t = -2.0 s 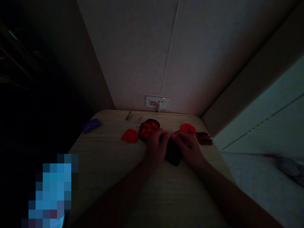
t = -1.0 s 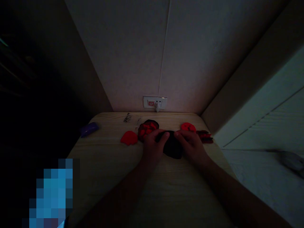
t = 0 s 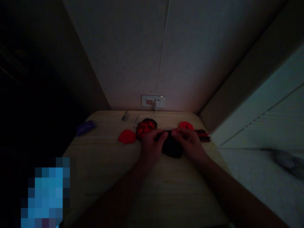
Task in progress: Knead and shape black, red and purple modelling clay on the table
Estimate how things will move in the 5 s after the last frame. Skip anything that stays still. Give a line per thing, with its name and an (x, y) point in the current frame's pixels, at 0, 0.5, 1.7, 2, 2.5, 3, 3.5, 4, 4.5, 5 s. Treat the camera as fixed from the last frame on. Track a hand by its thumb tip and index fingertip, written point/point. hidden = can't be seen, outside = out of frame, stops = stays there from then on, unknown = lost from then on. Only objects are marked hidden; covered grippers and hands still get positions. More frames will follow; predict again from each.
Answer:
flattened piece of black modelling clay: (171, 145) (170, 144) (169, 144) (170, 143) (168, 142) (168, 143) (169, 146) (170, 147) (168, 143) (164, 140)

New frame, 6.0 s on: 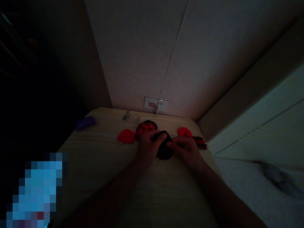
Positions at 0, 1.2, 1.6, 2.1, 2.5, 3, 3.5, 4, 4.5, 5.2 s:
left hand: (166, 134)/(165, 135) (160, 129)/(158, 136) (156, 128)/(156, 138) (152, 126)/(155, 135) (161, 129)/(159, 139) (158, 128)/(158, 136) (152, 126)/(156, 134) (155, 129)/(157, 139) (159, 131)/(159, 142) (151, 126)/(155, 136)
right hand: (167, 144)/(169, 148) (165, 151)/(167, 154) (164, 150)/(165, 155) (165, 149)/(167, 154) (164, 148)/(165, 154) (166, 146)/(165, 150) (163, 151)/(162, 150) (165, 147)/(163, 148) stops

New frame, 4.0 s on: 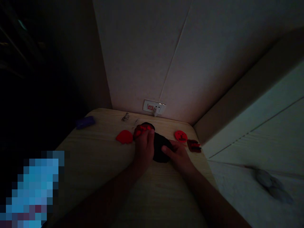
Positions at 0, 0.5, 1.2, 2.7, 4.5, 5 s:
flattened piece of black modelling clay: (161, 147) (161, 149) (158, 146) (169, 137) (152, 139) (152, 141)
left hand: (153, 131)/(154, 140) (156, 132)/(156, 143) (149, 128)/(152, 137) (159, 131)/(157, 132) (137, 125)/(155, 122) (139, 126)/(152, 121)
right hand: (161, 148)/(159, 149) (162, 146)/(161, 151) (161, 148)/(160, 150) (169, 137)/(168, 137) (158, 125)/(153, 115) (146, 132)/(150, 119)

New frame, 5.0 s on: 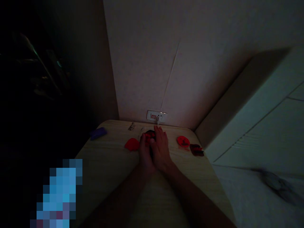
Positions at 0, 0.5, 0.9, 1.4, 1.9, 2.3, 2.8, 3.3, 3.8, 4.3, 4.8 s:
flattened piece of black modelling clay: (158, 146) (158, 148) (157, 148) (156, 147) (155, 147) (154, 146) (162, 148) (165, 152) stops
left hand: (145, 134)/(156, 128) (153, 135)/(155, 133) (150, 134)/(155, 130) (150, 135)/(152, 128) (148, 132)/(157, 130) (152, 133)/(158, 132) (161, 137)/(162, 133) (165, 141)/(164, 138) (167, 142)/(164, 138) (166, 142)/(164, 137) (166, 140)/(166, 139)
right hand: (152, 139)/(154, 127) (162, 135)/(152, 128) (150, 141)/(150, 129) (152, 142)/(149, 129) unknown

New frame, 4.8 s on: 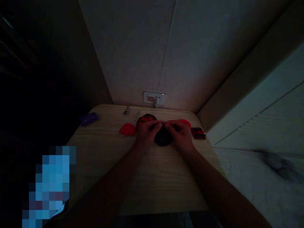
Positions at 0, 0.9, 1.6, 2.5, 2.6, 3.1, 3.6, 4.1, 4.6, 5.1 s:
left hand: (163, 124)/(164, 122) (163, 124)/(164, 126) (166, 127)/(164, 129) (165, 126)/(164, 130) (165, 125)/(164, 126) (167, 128)/(166, 126) (166, 126)/(165, 126) (164, 125)/(163, 125) (165, 125)/(164, 125) (164, 124)/(162, 122)

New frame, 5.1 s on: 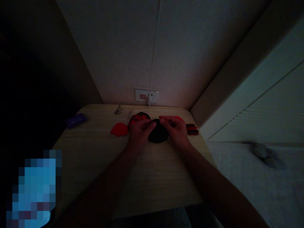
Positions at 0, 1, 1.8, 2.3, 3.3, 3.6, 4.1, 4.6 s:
left hand: (157, 122)/(155, 121) (156, 122)/(155, 125) (152, 120)/(153, 122) (155, 120)/(155, 124) (155, 123)/(155, 129) (155, 123)/(154, 125) stops
right hand: (159, 121)/(158, 119) (161, 119)/(160, 122) (159, 121)/(157, 127) (161, 119)/(162, 129) (157, 123)/(156, 127) (156, 123)/(157, 127) (156, 123)/(157, 126) (159, 121)/(157, 124)

